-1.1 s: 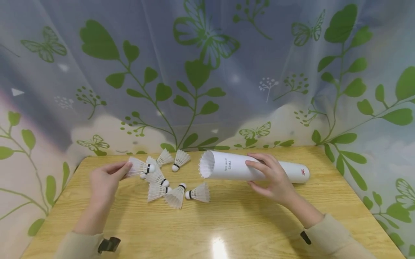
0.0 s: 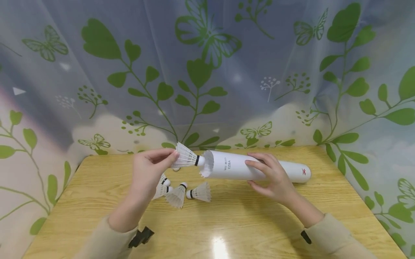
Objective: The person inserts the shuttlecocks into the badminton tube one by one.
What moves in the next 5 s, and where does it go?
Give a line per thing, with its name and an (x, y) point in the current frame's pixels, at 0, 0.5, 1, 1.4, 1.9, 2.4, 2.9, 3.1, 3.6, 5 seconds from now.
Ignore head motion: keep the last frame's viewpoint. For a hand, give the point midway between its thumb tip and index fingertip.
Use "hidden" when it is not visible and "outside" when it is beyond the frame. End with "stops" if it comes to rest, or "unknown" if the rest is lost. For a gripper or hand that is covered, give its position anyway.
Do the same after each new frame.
white feather shuttlecock: (187, 158) (203, 161) (205, 162) (205, 163) hidden hidden hidden hidden hidden hidden
left hand: (180, 152) (198, 158) (206, 162) (209, 164) (210, 167) (201, 162) (166, 152) (158, 155) (149, 173) (151, 187)

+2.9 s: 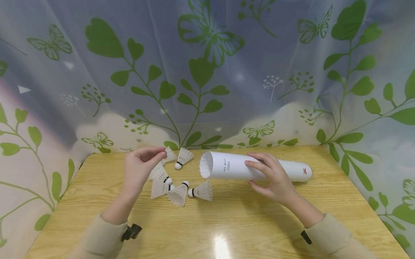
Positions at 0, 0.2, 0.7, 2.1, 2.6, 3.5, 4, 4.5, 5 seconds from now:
white feather shuttlecock: (161, 189) (161, 189) (161, 189) (159, 189) (149, 183) (168, 164) (189, 161) (203, 163) (207, 164)
left hand: (168, 151) (161, 154) (151, 171) (153, 185) (143, 178) (159, 162) (179, 159) (196, 161) (205, 163)

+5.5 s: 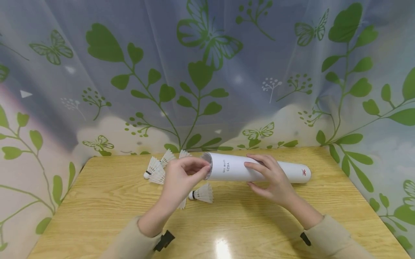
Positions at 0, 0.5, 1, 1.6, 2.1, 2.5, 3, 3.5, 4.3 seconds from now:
left hand: (210, 166) (211, 168) (200, 164) (178, 176) (168, 187) (168, 191) (171, 194) (171, 194) (170, 189)

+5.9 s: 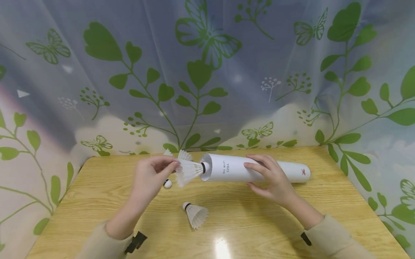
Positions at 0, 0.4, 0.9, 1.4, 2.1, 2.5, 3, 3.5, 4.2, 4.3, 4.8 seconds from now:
white feather shuttlecock: (191, 170) (200, 172) (202, 170) (203, 170) (203, 170) hidden hidden hidden hidden hidden hidden
white feather shuttlecock: (195, 215) (195, 215) (195, 215) (195, 215) (195, 215) (195, 215) (195, 215) (195, 215) (195, 213) (193, 212) (181, 209)
left hand: (180, 162) (191, 162) (197, 161) (200, 161) (201, 162) (196, 163) (188, 189) (192, 208) (191, 210) (190, 209) (177, 197)

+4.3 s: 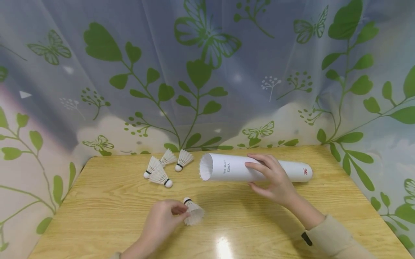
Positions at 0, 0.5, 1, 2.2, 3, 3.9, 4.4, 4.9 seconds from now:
white feather shuttlecock: (193, 212) (181, 208) (170, 187) (192, 165) (202, 167) (205, 169) (205, 168) hidden
left hand: (190, 208) (177, 197) (166, 176) (184, 154) (199, 154) (204, 157) (204, 157) (196, 152)

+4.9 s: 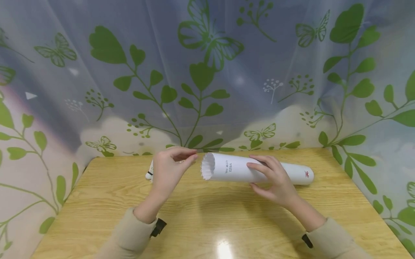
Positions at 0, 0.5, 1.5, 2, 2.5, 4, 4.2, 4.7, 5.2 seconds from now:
white feather shuttlecock: (161, 178) (161, 178) (161, 178) (161, 178) (164, 179) (167, 168) (171, 163) (183, 158) (192, 157)
left hand: (198, 153) (168, 153) (153, 169) (155, 175) (157, 176) (162, 165) (165, 163) (176, 159) (185, 160)

